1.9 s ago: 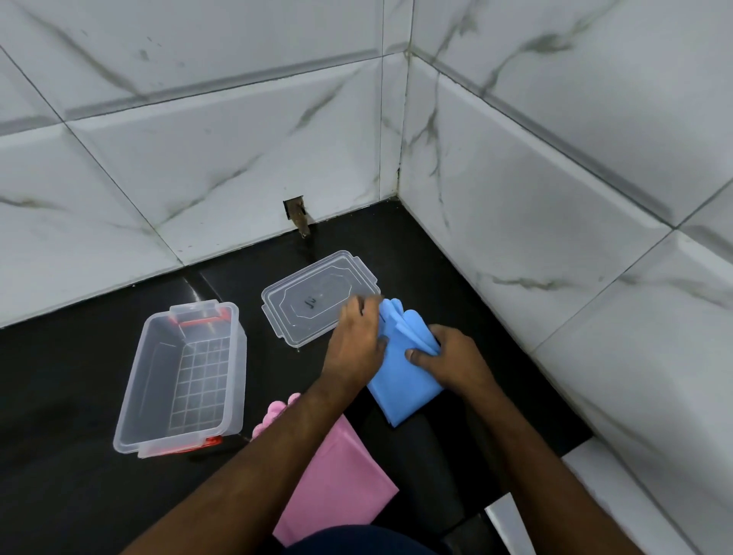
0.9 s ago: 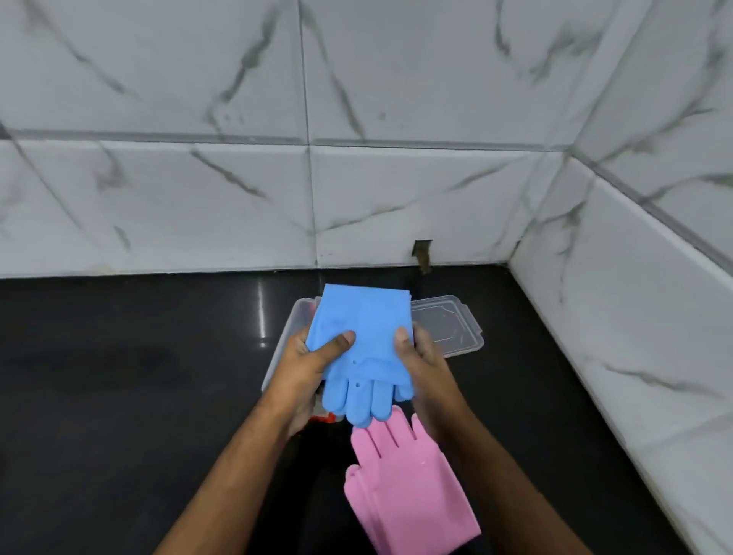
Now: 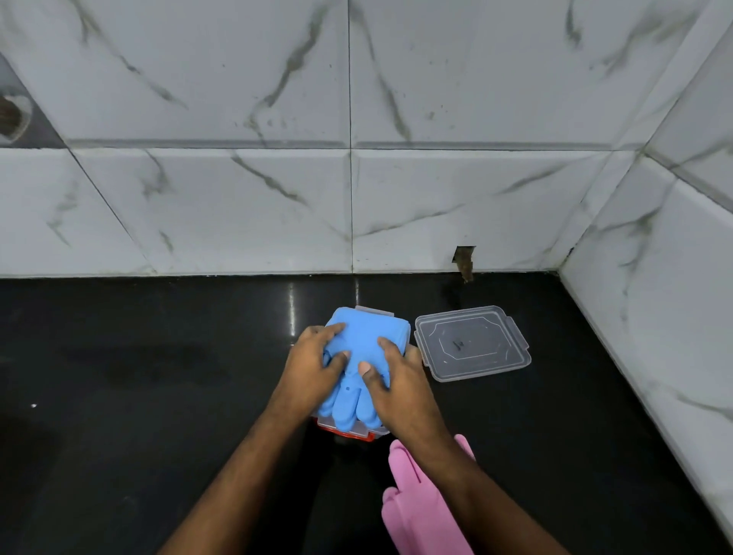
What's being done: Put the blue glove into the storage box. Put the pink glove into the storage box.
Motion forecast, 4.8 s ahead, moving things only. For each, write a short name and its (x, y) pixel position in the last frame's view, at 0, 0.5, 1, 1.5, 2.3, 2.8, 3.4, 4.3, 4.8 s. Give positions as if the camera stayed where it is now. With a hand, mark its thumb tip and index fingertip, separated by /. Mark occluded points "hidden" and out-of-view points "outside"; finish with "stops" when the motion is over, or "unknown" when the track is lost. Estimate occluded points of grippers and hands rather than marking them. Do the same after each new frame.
blue rubber glove: (362, 364) (366, 361) (368, 368) (360, 378) (361, 374) (369, 387) (373, 427) stops
pink rubber glove: (421, 503) (421, 503) (421, 503) (421, 503) (421, 503) (421, 503) (450, 532) (443, 353) (371, 381)
left hand: (344, 352)/(341, 323) (360, 363)/(348, 333) (365, 375)/(349, 334) (356, 374)/(355, 337) (396, 390)/(369, 402) (395, 408)/(377, 388) (455, 441)/(452, 424) (439, 380)/(420, 345) (354, 376)/(338, 354)
right hand: (365, 362)/(380, 337) (372, 369)/(393, 337) (375, 345)/(387, 324) (382, 378)/(384, 341) (400, 372)/(400, 360) (386, 370)/(385, 344) (438, 478)/(461, 436) (456, 334)/(469, 301) (385, 354)/(400, 332)

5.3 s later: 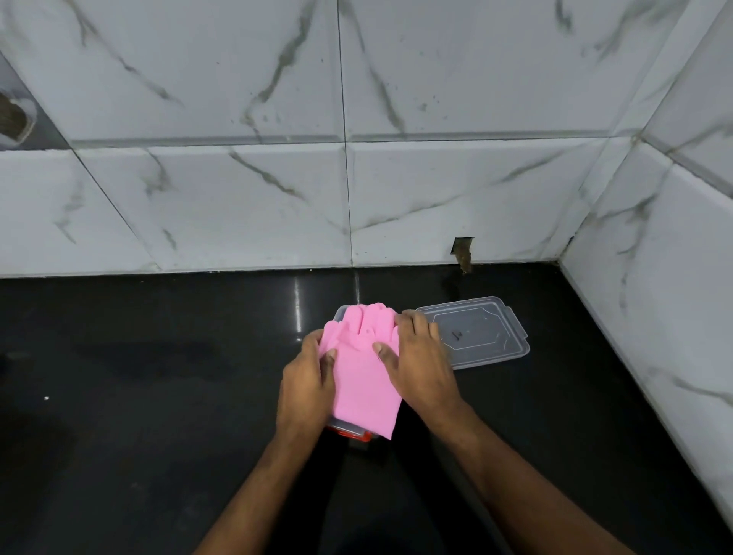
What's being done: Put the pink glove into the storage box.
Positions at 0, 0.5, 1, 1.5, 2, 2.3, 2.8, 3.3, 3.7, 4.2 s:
pink rubber glove: (364, 368) (359, 369) (350, 368) (360, 357) (365, 353) (363, 356) (361, 358) (350, 363) (356, 356) (358, 366)
left hand: (328, 351)/(325, 331) (338, 368)/(317, 340) (341, 371)/(324, 356) (337, 350)/(324, 357) (337, 343)/(322, 350) (336, 355)/(315, 327) (327, 348)/(325, 350) (319, 348)/(308, 343) (362, 367)/(370, 334) (379, 383)/(382, 341)
right hand: (376, 339)/(397, 311) (374, 373)/(397, 333) (375, 355)/(384, 347) (362, 346)/(396, 310) (367, 389)/(388, 342) (366, 385)/(379, 352) (368, 381)/(385, 345) (363, 379)/(375, 354) (361, 386)/(376, 353) (378, 363)/(376, 345)

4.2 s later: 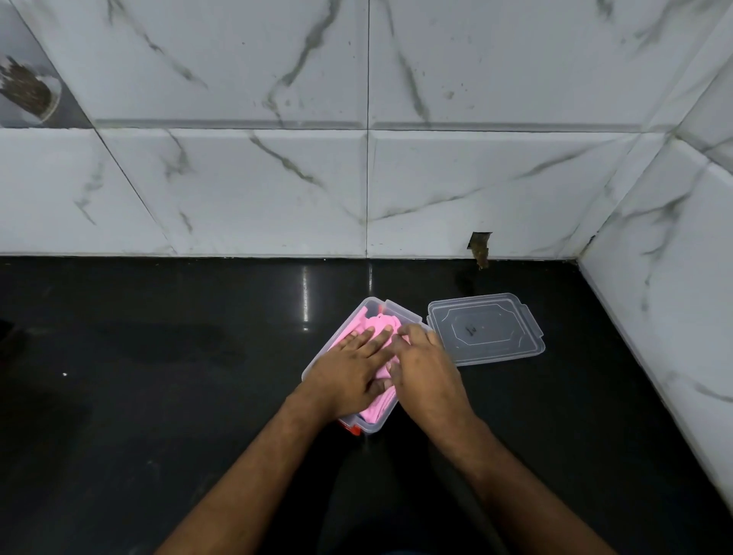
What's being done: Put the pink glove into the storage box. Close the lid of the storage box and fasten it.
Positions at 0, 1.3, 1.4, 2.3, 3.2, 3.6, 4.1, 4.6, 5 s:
pink rubber glove: (372, 357) (362, 365) (362, 365) (362, 365) (362, 365) (362, 365) (362, 365) (390, 371) (403, 375)
clear storage box with red latches: (364, 368) (364, 368) (364, 368) (364, 368) (364, 368) (364, 368) (372, 371) (391, 377) (404, 379)
clear plastic lid: (484, 328) (496, 327) (497, 325) (523, 295) (433, 300) (377, 350) (375, 365) (392, 371) (404, 373)
left hand: (392, 375)/(396, 333) (468, 356)/(468, 306) (483, 359)/(479, 309) (507, 320)/(462, 284) (395, 308)/(402, 276) (340, 310)/(349, 309) (341, 323)/(343, 336) (362, 337)/(361, 358) (385, 346)/(380, 331)
right hand: (393, 355)/(391, 337) (483, 355)/(494, 331) (494, 359)/(502, 339) (535, 301)/(533, 310) (447, 262)/(448, 278) (406, 347)/(418, 357) (401, 358)/(424, 347) (430, 340)/(434, 359) (413, 320)/(408, 327)

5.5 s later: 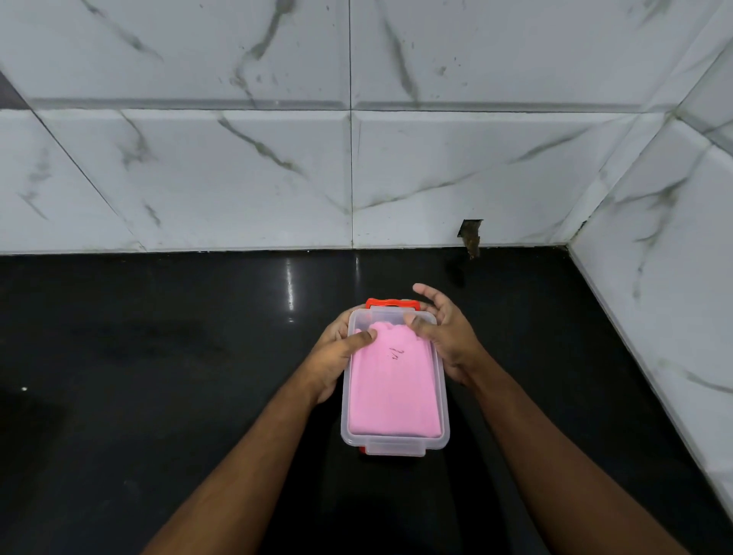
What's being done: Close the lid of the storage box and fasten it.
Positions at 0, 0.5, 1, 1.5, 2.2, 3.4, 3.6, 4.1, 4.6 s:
pink rubber glove: (394, 381) (395, 383) (396, 387) (406, 393) (414, 393) (458, 386) (455, 386) (466, 344) (420, 279)
clear storage box with red latches: (394, 382) (394, 383) (396, 384) (406, 390) (408, 387) (447, 386) (442, 387) (455, 349) (417, 285)
clear plastic lid: (394, 379) (395, 379) (397, 381) (407, 385) (410, 383) (448, 383) (443, 383) (457, 344) (418, 276)
left hand: (380, 334)/(375, 310) (374, 320)/(369, 303) (362, 404)/(357, 408) (393, 423)/(382, 439) (395, 415)/(389, 418) (460, 372)/(452, 334) (453, 365)/(436, 327) (443, 330)/(433, 331) (397, 335)/(391, 290)
right hand: (404, 318)/(413, 289) (410, 307)/(407, 296) (431, 419)/(430, 422) (449, 412)/(444, 428) (425, 461)/(465, 393) (502, 351)/(505, 332) (490, 345)/(494, 324) (460, 400)/(464, 357) (413, 328)/(421, 291)

